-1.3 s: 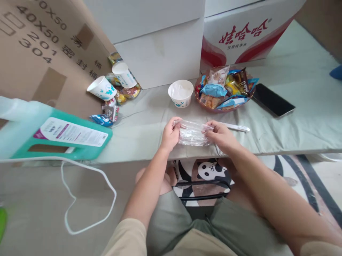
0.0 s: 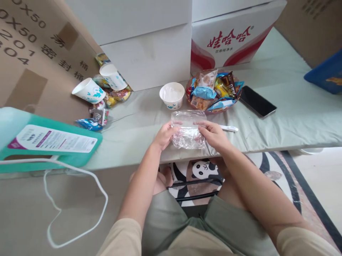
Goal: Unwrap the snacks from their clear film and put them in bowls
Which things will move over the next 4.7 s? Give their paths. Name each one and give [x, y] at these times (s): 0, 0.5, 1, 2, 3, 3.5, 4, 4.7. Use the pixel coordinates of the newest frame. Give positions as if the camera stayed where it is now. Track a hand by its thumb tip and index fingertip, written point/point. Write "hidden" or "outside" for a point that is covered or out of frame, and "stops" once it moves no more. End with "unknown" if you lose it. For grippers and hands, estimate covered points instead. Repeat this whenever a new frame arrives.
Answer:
clear plastic film: [188, 131] [184, 137] [188, 123] [177, 94] [172, 95] stops
clear plastic film: [99, 116] [99, 116] [99, 116] [99, 116] [99, 116] [113, 113] [161, 115] [167, 122]
brown snack packet with red ends: [99, 116] [99, 116] [99, 116] [99, 116] [99, 116] [113, 114] [159, 117] [168, 125]
white craft knife: [229, 129] [229, 129] [229, 129] [229, 129] [229, 129] [229, 129] [229, 129] [197, 132]
left hand: [183, 129]/[182, 126] [175, 131]/[174, 132] [182, 128]/[179, 123] [176, 103]/[176, 99] [128, 123]/[125, 123] [134, 121]/[133, 123] [159, 119]/[162, 114] [168, 120]/[158, 119]
right hand: [196, 128]/[192, 126] [196, 129]/[195, 132] [193, 131]/[195, 132] [195, 121]/[195, 124] [109, 119]/[113, 112] [110, 108]/[112, 106] [169, 134]/[164, 132] [194, 131]/[194, 131]

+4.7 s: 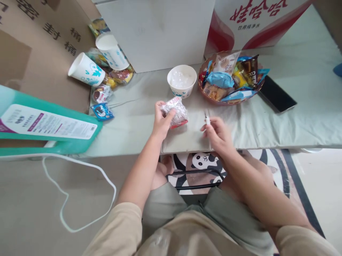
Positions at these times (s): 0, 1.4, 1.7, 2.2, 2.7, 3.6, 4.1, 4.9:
clear plastic film: [175, 111] [169, 110] [179, 118] [184, 122] [185, 123] [180, 116] [184, 120] [170, 135]
brown snack packet with red ends: [176, 114] [170, 112] [181, 119] [183, 123] [185, 123] [185, 119] [183, 122] [177, 121]
white craft knife: [208, 124] [208, 119] [239, 125] [229, 123] stops
left hand: [177, 109]/[165, 106] [164, 107]/[154, 112] [172, 118]/[169, 117] [179, 128]/[180, 121] [158, 118]/[159, 113] [159, 104]/[155, 100] [171, 128]/[168, 131] [170, 115]/[169, 121]
right hand: [206, 123]/[204, 123] [206, 121]/[205, 121] [208, 121]/[205, 115] [197, 119]/[190, 120] [211, 124]/[204, 125] [206, 116]/[196, 114] [196, 131]/[193, 133] [184, 129]/[177, 113]

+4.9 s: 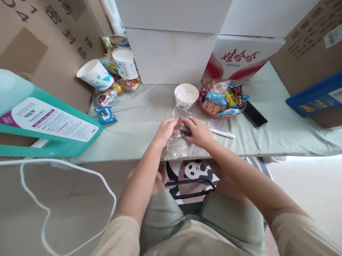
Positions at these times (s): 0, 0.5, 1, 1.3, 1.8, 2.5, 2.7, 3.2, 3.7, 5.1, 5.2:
clear plastic film: [177, 140] [182, 130] [186, 131] [185, 129] [185, 129] [186, 130] [185, 128] [181, 135] [188, 130] [191, 132] [191, 133]
brown snack packet with red ends: [183, 128] [198, 121] [255, 87] [258, 80] [264, 72] [233, 91] [232, 96] stops
left hand: [178, 122]/[177, 127] [170, 116]/[169, 119] [167, 113]/[166, 114] [166, 112]/[164, 115] [168, 112]/[167, 113] [169, 112]/[166, 114] [167, 112]/[165, 116] [155, 120]/[152, 117] [179, 152]/[190, 142] [167, 121]/[163, 125] [167, 123]/[164, 126]
right hand: [187, 136]/[182, 121] [196, 129]/[191, 114] [249, 87]/[252, 82] [243, 87]/[248, 76] [254, 76]/[256, 66] [227, 95]/[234, 86] [208, 124]/[208, 114] [206, 149]/[202, 151] [207, 148]/[206, 150] [219, 131]/[222, 128] [218, 133]/[221, 129]

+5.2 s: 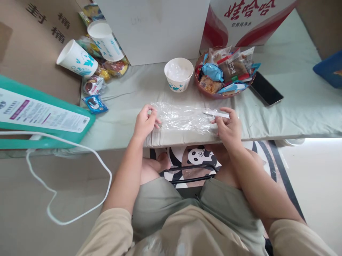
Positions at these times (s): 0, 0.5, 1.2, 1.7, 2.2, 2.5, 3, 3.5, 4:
clear plastic film: [184, 118] [183, 117] [184, 114] [171, 118] [187, 105] [186, 119] [184, 121] [183, 110] [180, 115]
left hand: [157, 109]/[155, 112] [155, 109]/[153, 113] [161, 102]/[157, 101] [140, 97]/[154, 102] [181, 115]/[180, 106] [180, 105]/[180, 105] [179, 115]/[177, 99] [178, 113]/[178, 109] [168, 113]/[171, 110]
right hand: [215, 116]/[219, 111] [214, 119]/[210, 113] [205, 121]/[212, 105] [169, 114]/[178, 111] [191, 104]/[192, 111] [200, 111]/[197, 119] [188, 117]/[189, 104] [191, 111]/[195, 110] [192, 107]/[192, 104]

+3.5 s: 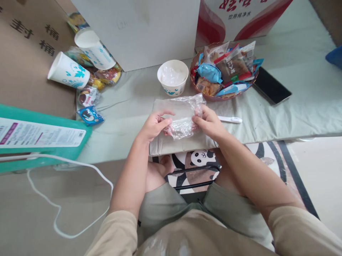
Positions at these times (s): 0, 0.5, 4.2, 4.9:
left hand: [175, 121]/[175, 116] [164, 121]/[167, 117] [233, 57]/[234, 59] [125, 101]/[129, 106]
right hand: [189, 119]/[193, 117] [189, 115]/[189, 109] unknown

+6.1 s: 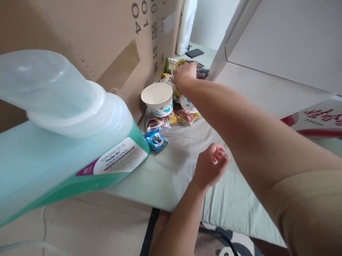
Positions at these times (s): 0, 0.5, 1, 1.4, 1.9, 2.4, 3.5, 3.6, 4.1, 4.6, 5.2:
clear plastic bowl: hidden [180, 49] [225, 122] [256, 171] [250, 171] [250, 171] [271, 171] [275, 172] [272, 172] stops
bunch of yellow and blue wrapped snacks: [199, 71] [190, 15] [271, 129] [301, 172] [322, 165] [216, 143] [210, 140] stops
bunch of gold and dark wrapped snacks: hidden hidden hidden hidden [244, 170] [244, 170] [288, 167] [305, 164] [215, 118] stops
pink snack packet: hidden [179, 60] hidden hidden hidden hidden [274, 177] [274, 177] [274, 177] [259, 173] [198, 123]
left hand: [230, 157]/[227, 157] [229, 150]/[226, 153] [208, 142]/[207, 146] [260, 169]/[254, 142] [273, 179]/[274, 139] unknown
right hand: [181, 76]/[180, 75] [194, 41]/[189, 41] unknown

